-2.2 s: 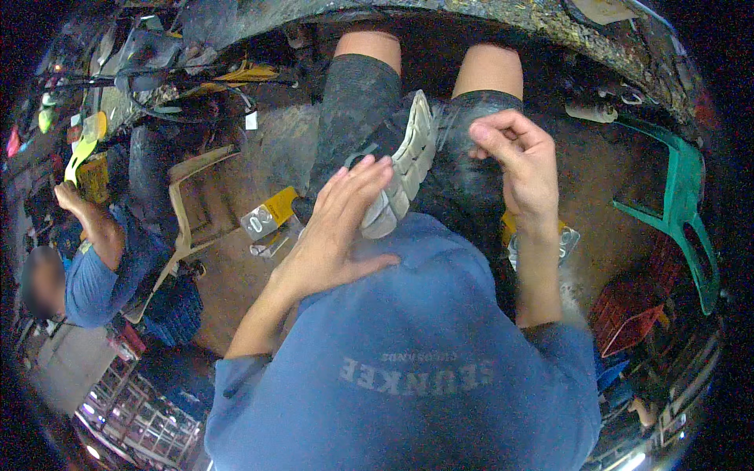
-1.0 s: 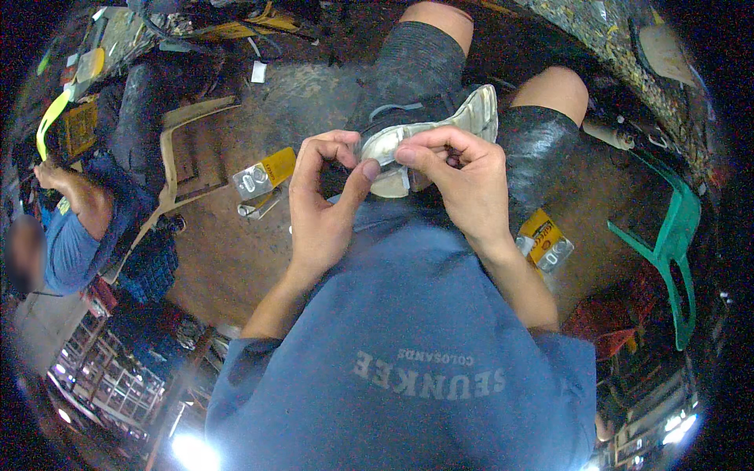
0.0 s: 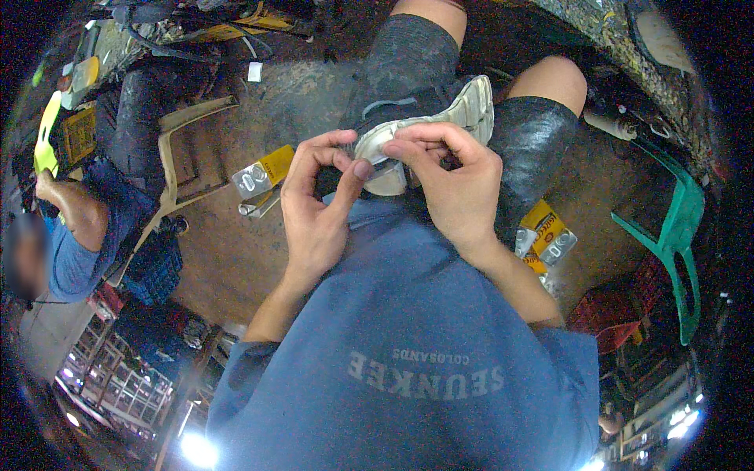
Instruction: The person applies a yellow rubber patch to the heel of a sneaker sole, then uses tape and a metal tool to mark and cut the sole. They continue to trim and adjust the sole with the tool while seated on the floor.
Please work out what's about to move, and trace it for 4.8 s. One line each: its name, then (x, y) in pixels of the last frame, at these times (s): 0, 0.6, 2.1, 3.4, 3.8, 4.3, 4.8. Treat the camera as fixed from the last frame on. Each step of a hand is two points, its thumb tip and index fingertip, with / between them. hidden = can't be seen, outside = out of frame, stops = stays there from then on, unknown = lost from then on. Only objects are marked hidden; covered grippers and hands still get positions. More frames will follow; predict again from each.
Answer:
black sneaker with white sole: (426, 120) (416, 125) (418, 128) (622, 86) (632, 108) stops
piece of clear tape: (371, 151) (369, 153) (361, 149) (539, 128) (513, 149) (516, 129) (508, 132)
left hand: (364, 166)/(351, 169) (361, 167)/(349, 173) (365, 186)/(340, 131) (517, 249)/(547, 42) (488, 171)/(542, 87) (495, 155)/(546, 88) (495, 145)/(532, 82)
right hand: (395, 144)/(399, 140) (390, 146)/(415, 117) (384, 142)/(430, 127) (605, 169)/(605, 77) (600, 178)/(607, 77) (578, 169)/(617, 91) (561, 168)/(617, 93)

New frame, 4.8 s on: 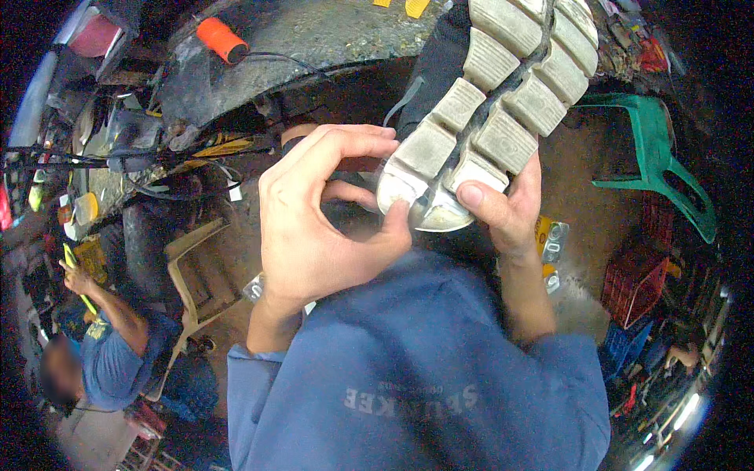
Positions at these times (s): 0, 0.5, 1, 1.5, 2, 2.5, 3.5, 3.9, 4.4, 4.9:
black sneaker with white sole: (489, 106) (494, 112) (495, 112) (492, 114) (491, 116) (482, 117) (407, 87) (397, 80) (393, 78) (398, 83)
piece of clear tape: (397, 188) (402, 189) (398, 187) (397, 185) (391, 183) (398, 193) (413, 195) (412, 197) (416, 199) (430, 192)
left hand: (396, 201)/(394, 144) (405, 195)/(401, 145) (400, 189)/(399, 142) (405, 185)/(398, 141) (397, 182)/(397, 149) (386, 186)/(390, 139) (354, 77)/(432, 67) (354, 85)/(421, 62) (356, 85)/(417, 66) (381, 98)/(405, 69)
right hand: (454, 189)/(491, 91) (454, 195)/(497, 97) (451, 194)/(497, 98) (457, 191)/(488, 101) (454, 191)/(486, 110) (449, 190)/(479, 109) (426, 257)/(440, 191) (395, 276)/(412, 172) (400, 269)/(412, 166) (452, 186)/(462, 174)

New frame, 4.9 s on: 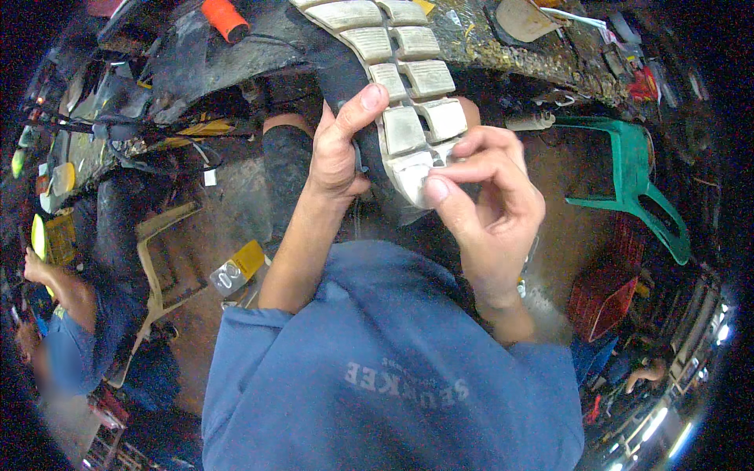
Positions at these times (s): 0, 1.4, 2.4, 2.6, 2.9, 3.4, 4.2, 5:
black sneaker with white sole: (391, 80) (400, 85) (408, 93) stops
piece of clear tape: (411, 186) (421, 186) (418, 190) (419, 191) (418, 193) (419, 194) (419, 205) (425, 205)
left hand: (374, 92)/(400, 69) (406, 111)/(387, 64) (394, 98)/(399, 66) (393, 96)/(399, 67) (388, 93)/(404, 73) (388, 95)/(409, 78) (393, 106)/(406, 83) (374, 100)/(394, 77)
right hand: (433, 183)/(444, 172) (426, 194)/(442, 179) (429, 206)/(446, 164) (429, 207)/(445, 164) (431, 207)/(449, 163) (430, 207)/(457, 160) (434, 218)/(454, 162) (446, 211)/(466, 150)

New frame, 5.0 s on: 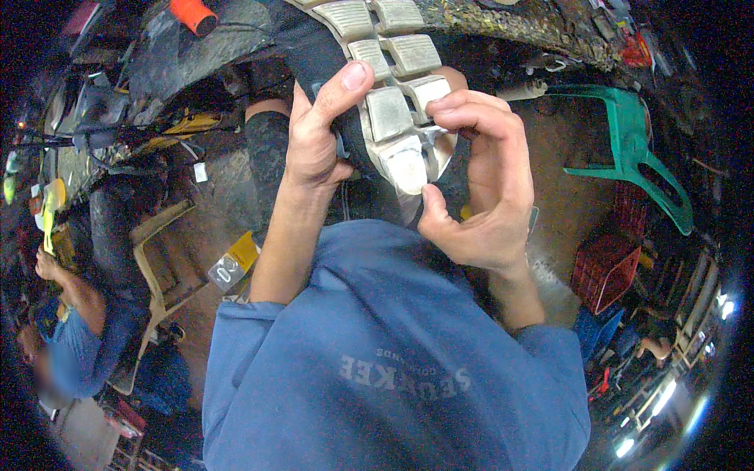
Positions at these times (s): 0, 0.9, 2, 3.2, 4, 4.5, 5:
black sneaker with white sole: (379, 61) (335, 52) (334, 54) (333, 64) (272, 76) (253, 95) (255, 95)
piece of clear tape: (408, 177) (405, 173) (404, 172) (411, 174) (421, 157) (426, 153) (426, 155)
left hand: (345, 72)/(367, 48) (291, 66)/(350, 41) (285, 75)/(344, 55) (363, 105)/(345, 60) (361, 140)/(324, 91) (363, 154)/(322, 100) (362, 150)/(315, 95)
right hand: (433, 182)/(447, 113) (428, 190)/(440, 173) (441, 172)/(445, 163) (435, 164)/(452, 160) (430, 149)/(444, 154) (425, 153)/(446, 156) (417, 171)/(442, 161)

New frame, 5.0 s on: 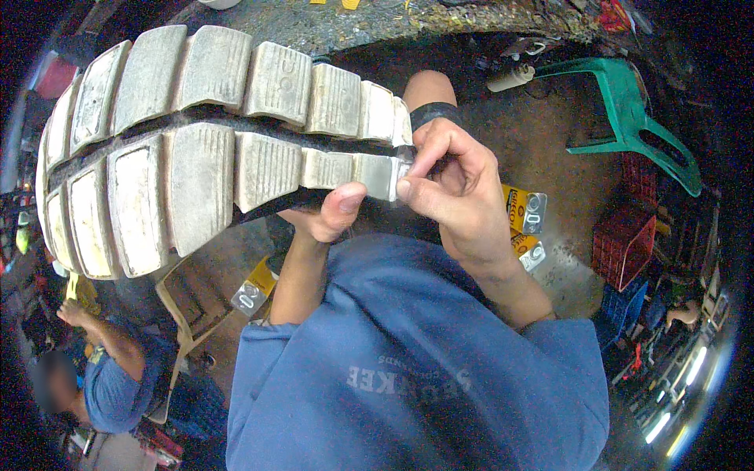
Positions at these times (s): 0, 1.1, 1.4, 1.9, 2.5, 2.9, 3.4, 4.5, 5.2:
black sneaker with white sole: (242, 141) (287, 103) (291, 104) (302, 101) (309, 100) (295, 104) (301, 97) (311, 99) (297, 103)
piece of clear tape: (402, 177) (389, 200) (389, 201) (387, 203) (383, 205) (363, 211) (360, 195) (390, 204) (344, 197)
left hand: (348, 177)/(297, 130) (332, 156)/(292, 111) (325, 150)/(300, 110) (319, 141)/(304, 100) (300, 134)/(328, 94) (251, 143)/(302, 88) (267, 129)/(323, 76) (323, 136)/(343, 78) (238, 122)/(311, 57)
right hand: (395, 194)/(417, 180) (407, 206)/(425, 192) (411, 208)/(424, 188) (415, 206)/(417, 186) (413, 203)/(424, 180) (405, 209)/(428, 164) (381, 196)/(418, 101) (388, 179)/(402, 108) (396, 178)/(401, 112)

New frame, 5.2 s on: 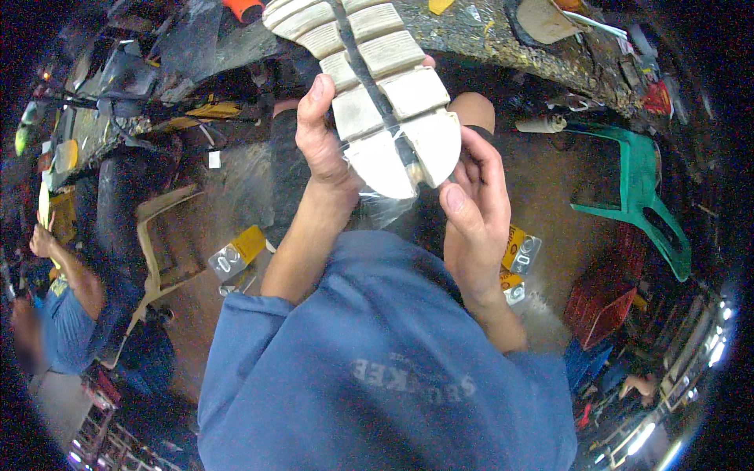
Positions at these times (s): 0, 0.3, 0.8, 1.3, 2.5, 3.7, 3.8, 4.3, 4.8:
black sneaker with white sole: (368, 80) (364, 75) (369, 72) (317, 81) (380, 44) (375, 64) (374, 64) (379, 65) (380, 68)
piece of clear tape: (384, 188) (384, 187) (389, 173) (329, 189) (383, 164) (379, 172) (379, 172) (383, 172) (386, 174)
silver pen-like metal tool: hidden hidden hidden hidden (579, 223) (463, 253) stops
left hand: (302, 76)/(395, 41) (296, 74)/(395, 38) (310, 79)/(380, 49) (278, 125)/(331, 52) (328, 106)/(413, 22) (313, 146)/(384, 28) (313, 145)/(386, 26) (330, 150)/(396, 41) (344, 147)/(406, 53)
right hand: (447, 186)/(460, 125) (448, 184)/(478, 132) (369, 245)/(385, 182) (516, 122)/(520, 117) (548, 215)/(556, 184) (390, 224)/(401, 194) (390, 224)/(401, 194) (394, 221)/(401, 196) (395, 223)/(403, 202)

